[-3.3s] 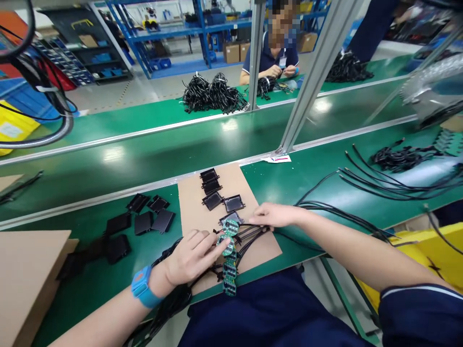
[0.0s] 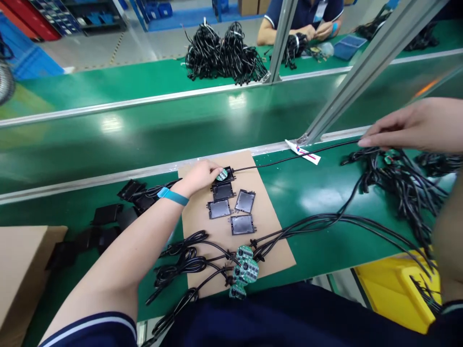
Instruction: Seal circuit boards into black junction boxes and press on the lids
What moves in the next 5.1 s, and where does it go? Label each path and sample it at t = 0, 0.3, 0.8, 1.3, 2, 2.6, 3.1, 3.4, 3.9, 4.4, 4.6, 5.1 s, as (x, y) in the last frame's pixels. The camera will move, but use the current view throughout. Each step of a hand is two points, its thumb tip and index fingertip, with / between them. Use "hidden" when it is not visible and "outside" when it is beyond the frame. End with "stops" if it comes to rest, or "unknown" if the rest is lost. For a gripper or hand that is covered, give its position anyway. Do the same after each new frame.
round green circuit board with black cables: (245, 254) (245, 254) (245, 254) (245, 254) (245, 254) (248, 266) (189, 200) (219, 185) (220, 181) stops
round green circuit board with black cables: (250, 269) (250, 269) (250, 269) (250, 269) (250, 269) (250, 269) (250, 269) (250, 269) (250, 269) (249, 270) (237, 243) (224, 223)
open black junction box: (219, 208) (219, 208) (214, 213) (215, 209) (231, 201) stops
open black junction box: (245, 201) (245, 201) (239, 207) (246, 216) (235, 222) stops
open black junction box: (242, 225) (242, 225) (242, 225) (253, 237) (244, 244) (250, 242) stops
left hand: (222, 168)/(223, 173) (220, 169)/(219, 166) (212, 225)/(213, 219) (211, 218)/(210, 221) (241, 260)/(236, 246) (252, 287)/(248, 269) (189, 201)/(194, 195) (219, 184)/(215, 181) (246, 246)/(238, 240) (245, 264)/(247, 268) (234, 245)/(233, 236) unknown
right hand: (351, 147)/(356, 143) (294, 184)/(290, 178) (245, 217)/(252, 214) (257, 224)/(261, 226) (256, 246)/(259, 239) (273, 253)/(272, 251) (323, 209)/(327, 211) (318, 169)/(335, 174) (272, 240)/(274, 235) (268, 245)/(272, 246) (278, 228)/(278, 229) unknown

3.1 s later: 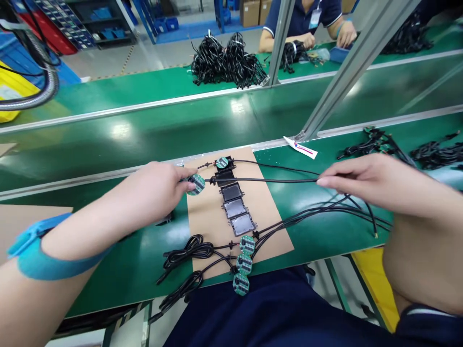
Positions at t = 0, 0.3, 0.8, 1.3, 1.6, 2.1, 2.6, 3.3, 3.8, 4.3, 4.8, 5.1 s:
round green circuit board with black cables: (195, 183) (222, 177) (223, 173) stops
round green circuit board with black cables: (247, 246) (247, 246) (247, 246) (249, 250) (238, 223) (225, 206) (215, 190) (232, 188) stops
round green circuit board with black cables: (245, 264) (245, 264) (245, 264) (245, 264) (245, 264) (245, 264) (245, 264) (240, 257) (231, 253) (235, 210) stops
round green circuit board with black cables: (241, 284) (241, 284) (241, 284) (241, 284) (241, 284) (241, 284) (241, 284) (241, 284) (241, 284) (241, 284) (235, 273) (218, 250)
left hand: (195, 184)/(199, 181) (221, 176)/(218, 173) (246, 229)/(239, 224) (246, 247)/(247, 249) (234, 227)/(234, 219) unknown
right hand: (312, 187)/(318, 192) (312, 159)/(328, 164) (270, 226)/(272, 222) (267, 231)/(270, 231) (275, 212)/(276, 214) unknown

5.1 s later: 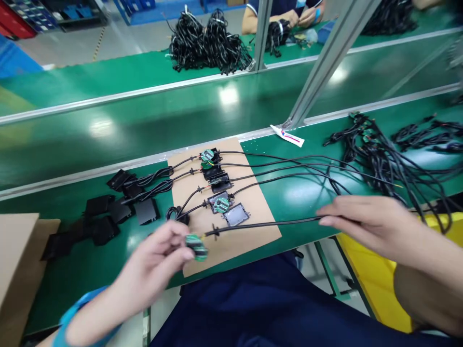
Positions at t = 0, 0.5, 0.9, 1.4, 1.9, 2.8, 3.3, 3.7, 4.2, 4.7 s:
round green circuit board with black cables: (196, 247) (211, 229) (232, 211) stops
white glue tube: (289, 137) (289, 137) (289, 137) (289, 137) (289, 137) (224, 159) (225, 176) (229, 164) (238, 131) (225, 138)
left hand: (194, 245)/(189, 239) (213, 229)/(203, 231) (228, 218)/(221, 221) (202, 172)/(200, 173) (210, 169)/(200, 168) (231, 178)/(228, 191) (231, 193)/(227, 204) (220, 165)/(221, 180) (195, 157)/(197, 156) (196, 157)/(199, 154)
right hand: (328, 224)/(317, 220) (344, 181)/(362, 179) (303, 175)/(304, 172) (230, 165)/(230, 168) (243, 148)/(246, 146) (210, 177)/(218, 176) (215, 174)/(225, 192) (223, 155)/(213, 151) (205, 134)/(209, 137) (199, 140)/(208, 148)

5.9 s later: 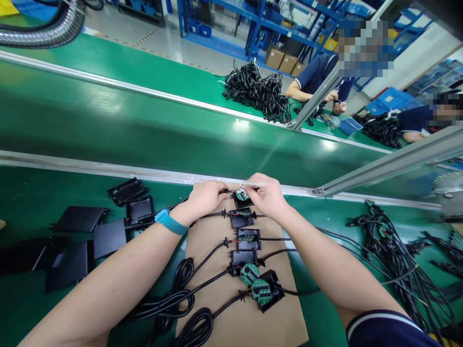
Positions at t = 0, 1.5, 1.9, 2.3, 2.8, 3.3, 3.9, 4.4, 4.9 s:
white glue tube: (255, 185) (286, 209) (268, 210) (268, 216) (262, 211) (263, 213) (273, 222) (323, 233) (315, 239)
left hand: (229, 194)/(231, 192) (226, 217)/(226, 219) (224, 216)/(227, 218) (224, 216)/(227, 218) (225, 217)/(226, 218) (225, 217)/(225, 219) (226, 217)/(227, 218) (240, 249)/(236, 252) (234, 242)/(233, 243)
right hand: (245, 185)/(244, 193) (274, 209)/(272, 215) (255, 210)/(252, 215) (259, 216)/(257, 222) (249, 210)/(246, 216) (252, 212)/(249, 219) (264, 221)/(260, 227) (309, 235)/(303, 237) (301, 241)/(296, 245)

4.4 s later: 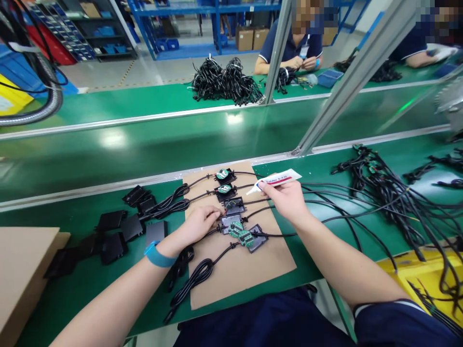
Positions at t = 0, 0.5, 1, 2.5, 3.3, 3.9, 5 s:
round green circuit board with black cables: (246, 237) (246, 237) (246, 237) (246, 237) (246, 237) (249, 242) (244, 255)
white glue tube: (276, 180) (267, 186) (244, 197) (241, 201) (263, 201) (288, 214) (249, 236)
left hand: (221, 213)/(222, 218) (217, 210)/(216, 211) (219, 210)/(219, 207) (219, 210)/(219, 208) (220, 210)/(220, 208) (234, 259)/(241, 252) (212, 233)/(213, 230)
right hand: (259, 183)/(260, 188) (252, 189)/(253, 195) (234, 198)/(234, 205) (232, 202)/(233, 209) (247, 204)/(245, 209) (274, 217)/(276, 219) (240, 236)/(233, 237)

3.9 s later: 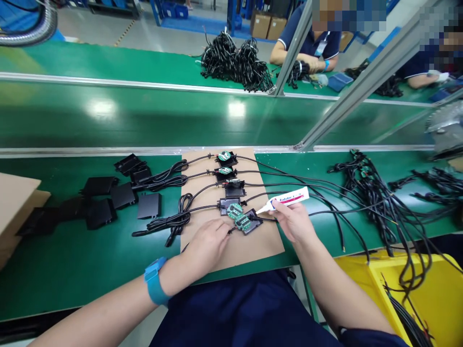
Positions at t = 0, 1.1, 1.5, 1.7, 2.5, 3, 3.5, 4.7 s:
round green circuit board with black cables: (244, 223) (239, 233) (239, 233) (239, 233) (239, 233) (239, 233) (239, 233) (243, 231)
white glue tube: (286, 200) (247, 215) (252, 218) (255, 218) (235, 214) (240, 214) (251, 217) (253, 238)
left hand: (228, 237)/(235, 231) (209, 209)/(210, 208) (210, 207)/(210, 210) (211, 207)/(210, 210) (209, 207)/(209, 210) (208, 207)/(209, 210) (209, 207)/(210, 211) (229, 243)/(229, 245)
right hand: (273, 201)/(273, 203) (238, 214)/(231, 214) (244, 216)/(235, 217) (245, 217)/(237, 217) (230, 212)/(223, 217) (235, 213)/(228, 218) (242, 217)/(236, 219) (248, 235)/(238, 240)

